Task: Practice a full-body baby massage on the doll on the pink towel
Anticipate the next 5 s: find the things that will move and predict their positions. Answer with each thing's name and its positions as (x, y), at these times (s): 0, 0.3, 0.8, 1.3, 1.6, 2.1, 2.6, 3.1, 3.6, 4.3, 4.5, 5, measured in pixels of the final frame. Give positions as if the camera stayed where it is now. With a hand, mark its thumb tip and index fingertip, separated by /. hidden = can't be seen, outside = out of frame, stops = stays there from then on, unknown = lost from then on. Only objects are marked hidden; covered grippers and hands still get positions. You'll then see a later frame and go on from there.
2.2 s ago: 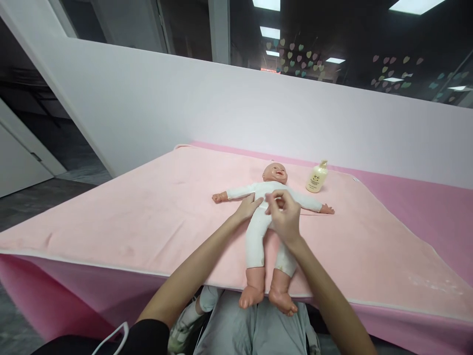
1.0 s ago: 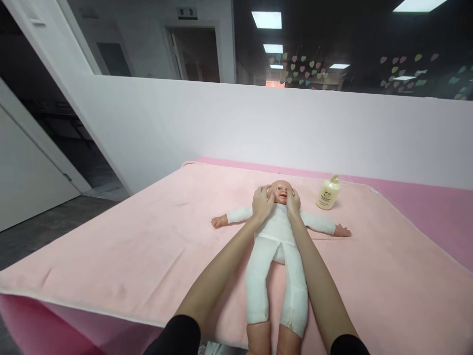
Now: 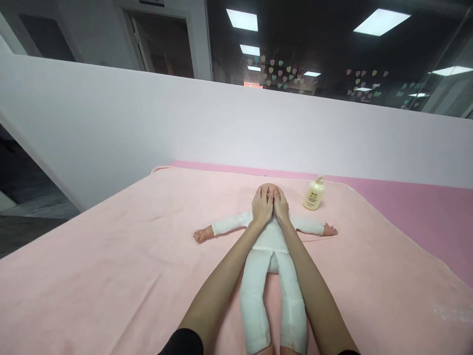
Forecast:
left hand: (271, 193)/(269, 186) (267, 190)/(266, 182) (268, 191)/(266, 183) (261, 191)/(265, 184) (269, 191)/(267, 183) (260, 189)/(265, 184) (267, 190)/(267, 184) (260, 191)/(266, 184) (268, 191)/(266, 185) (264, 190)/(267, 185) (262, 191)/(268, 185) (260, 190)/(265, 184)

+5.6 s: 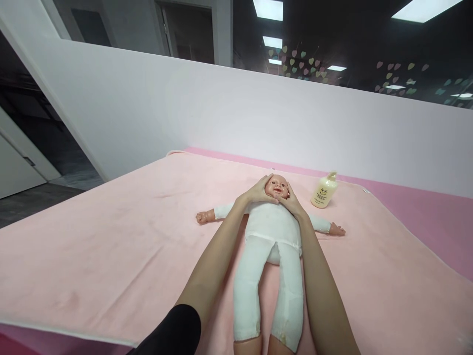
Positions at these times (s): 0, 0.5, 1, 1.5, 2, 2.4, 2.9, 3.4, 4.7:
left hand: (278, 202)/(273, 174) (277, 200)/(272, 173) (274, 196)/(270, 174) (278, 196)/(271, 172) (276, 192)/(270, 173) (275, 191)/(270, 174) (277, 192)/(270, 174) (279, 195)/(271, 174) (274, 192)/(272, 176)
right hand: (275, 195)/(288, 182) (275, 195)/(287, 182) (279, 194)/(284, 181) (275, 195)/(286, 182) (280, 193)/(284, 182) (277, 193)/(285, 182) (280, 190)/(286, 182) (283, 187)/(284, 182) (286, 189)/(285, 184)

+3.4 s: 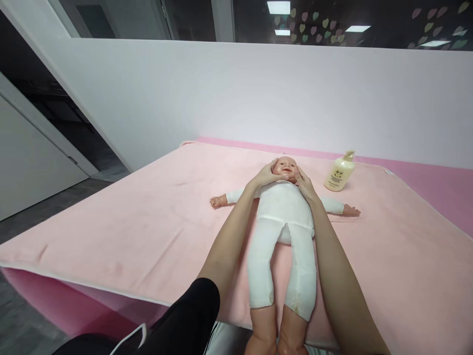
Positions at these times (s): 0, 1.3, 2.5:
left hand: (289, 178)/(280, 157) (283, 175)/(281, 159) (277, 172)/(280, 161)

